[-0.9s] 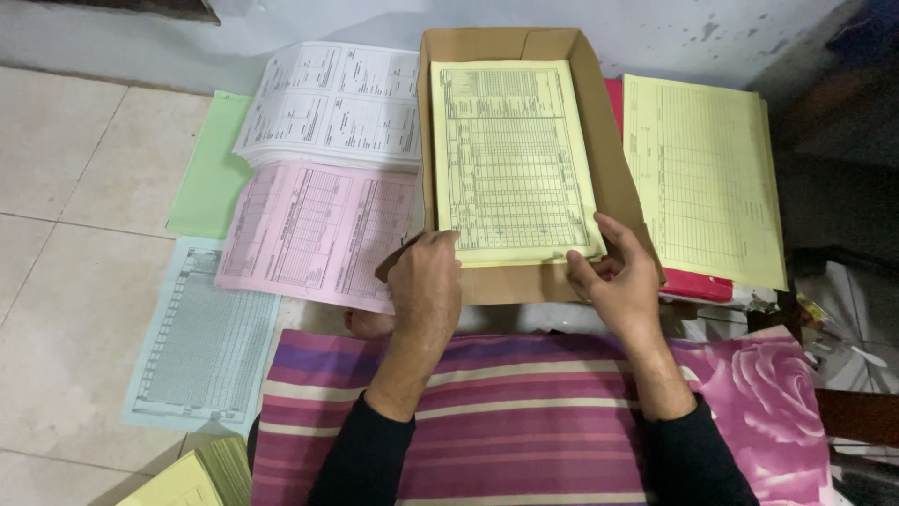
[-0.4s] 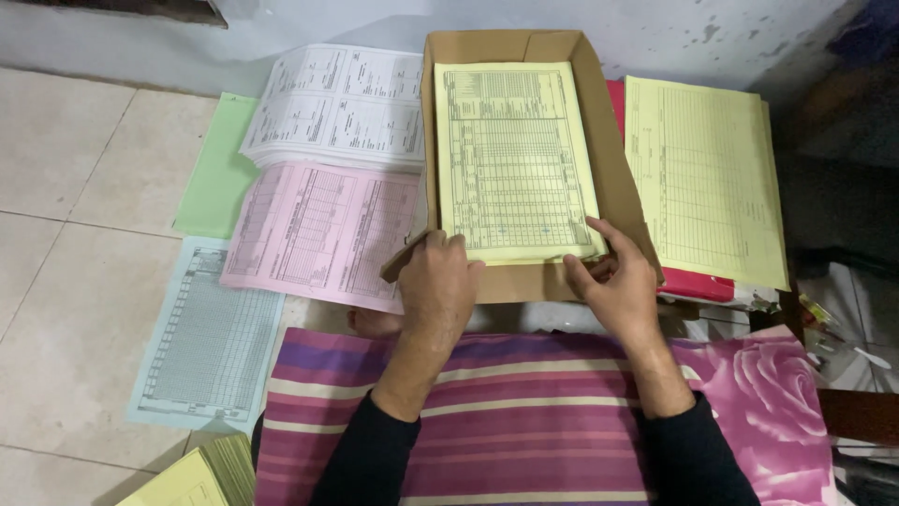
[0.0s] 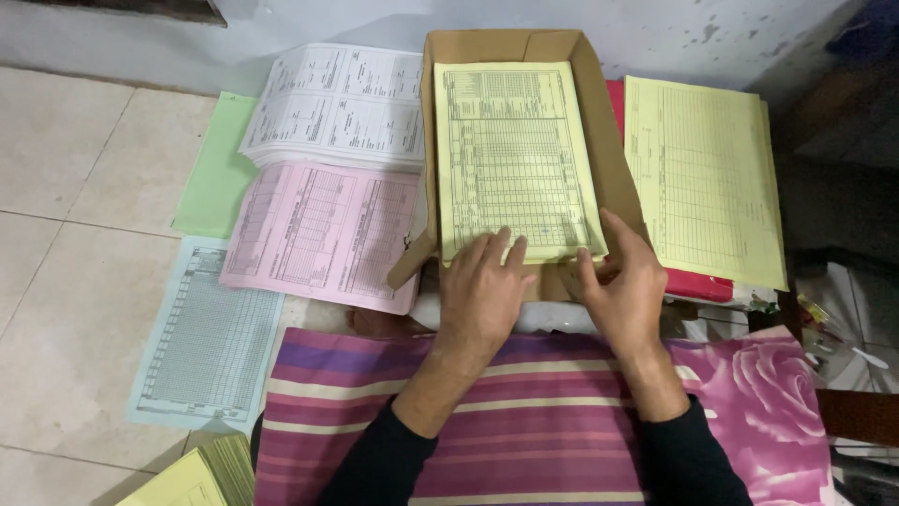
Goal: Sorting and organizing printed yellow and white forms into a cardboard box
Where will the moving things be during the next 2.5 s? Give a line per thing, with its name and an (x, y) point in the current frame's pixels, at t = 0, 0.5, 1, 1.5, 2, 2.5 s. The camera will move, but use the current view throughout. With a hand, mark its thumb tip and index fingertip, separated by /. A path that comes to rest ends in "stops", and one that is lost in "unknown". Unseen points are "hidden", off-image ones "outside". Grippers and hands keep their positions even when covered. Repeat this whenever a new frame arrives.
left hand: (531, 278)/(522, 244) (520, 289)/(518, 265) (529, 305)/(520, 266) (528, 298)/(515, 263) (532, 284)/(523, 236) (376, 197)/(353, 168)
right hand: (584, 254)/(604, 212) (526, 264)/(515, 248) (472, 162)/(471, 139) (449, 97)/(463, 74) (609, 182)/(622, 143) (683, 176)/(651, 154)

